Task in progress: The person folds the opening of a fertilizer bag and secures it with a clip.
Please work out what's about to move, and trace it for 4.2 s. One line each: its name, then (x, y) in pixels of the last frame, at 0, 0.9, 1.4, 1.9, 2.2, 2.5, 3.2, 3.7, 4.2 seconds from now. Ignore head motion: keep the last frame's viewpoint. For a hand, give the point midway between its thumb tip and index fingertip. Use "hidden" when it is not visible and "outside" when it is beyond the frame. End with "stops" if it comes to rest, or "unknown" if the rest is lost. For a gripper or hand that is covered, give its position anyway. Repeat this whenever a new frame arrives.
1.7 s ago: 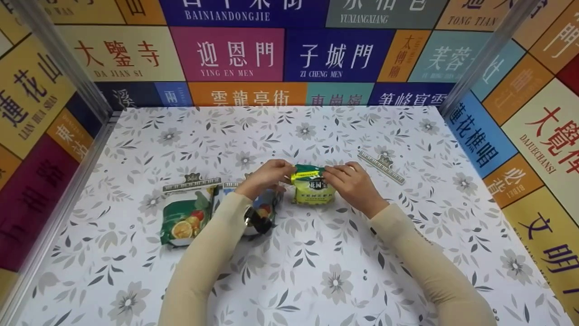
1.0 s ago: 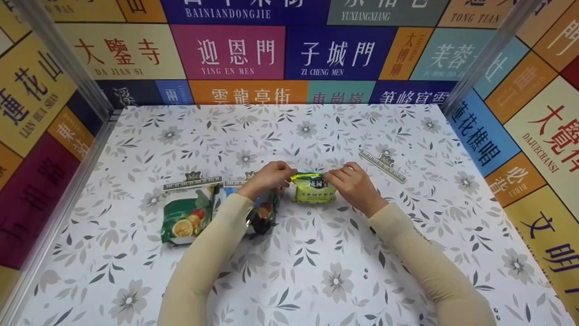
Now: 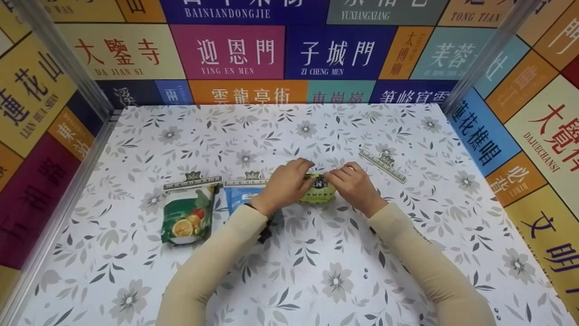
left hand: (320, 168) (314, 174) (308, 174) (304, 173) stops

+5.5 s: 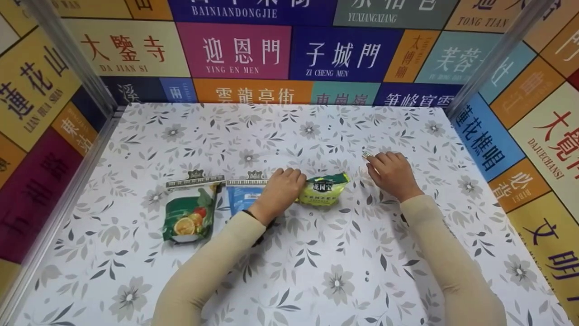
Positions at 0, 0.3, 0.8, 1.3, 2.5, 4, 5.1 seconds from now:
right hand: (374, 157) (379, 155) (381, 154) (384, 153) (390, 155) (388, 159) (383, 161)

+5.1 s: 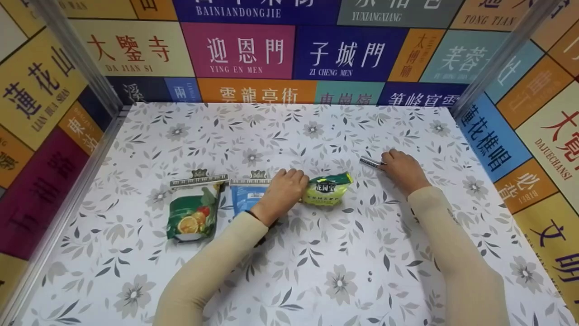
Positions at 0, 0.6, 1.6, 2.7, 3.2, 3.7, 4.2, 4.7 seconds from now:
metal piano-key clip with crown handle: (383, 166) (377, 164) (360, 165) (347, 176) (343, 181) (337, 182) (332, 182) (327, 182)
right hand: (387, 161) (380, 159) (364, 162) (355, 171) (350, 178) (344, 180) (338, 179) (330, 180)

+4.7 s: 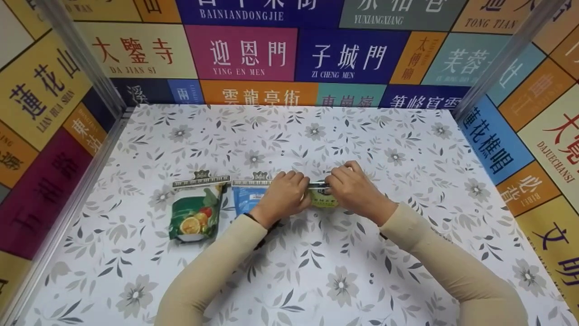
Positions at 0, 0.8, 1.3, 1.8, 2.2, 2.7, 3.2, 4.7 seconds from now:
right hand: (332, 182) (327, 182) (329, 180) (328, 183) (335, 183) (346, 180) (353, 179) (351, 179)

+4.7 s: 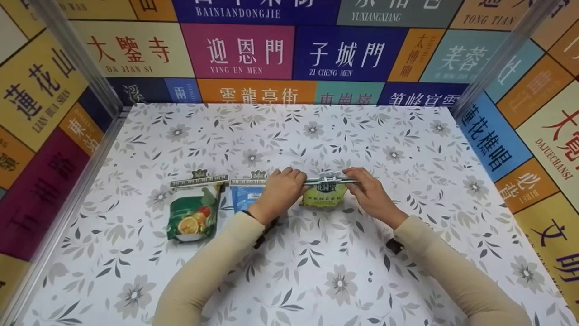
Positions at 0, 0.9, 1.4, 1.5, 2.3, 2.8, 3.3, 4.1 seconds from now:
yellow-green fertilizer bag: (324, 195) (326, 206) (327, 214) (328, 215) (326, 219) stops
metal piano-key clip with crown handle: (330, 179) (331, 182) (331, 186) (331, 187) (329, 191) stops
left hand: (312, 179) (313, 186) (316, 192) (316, 193) (317, 196) (315, 193) (312, 185) (311, 179)
right hand: (350, 177) (351, 180) (352, 186) (352, 187) (350, 190) (348, 190) stops

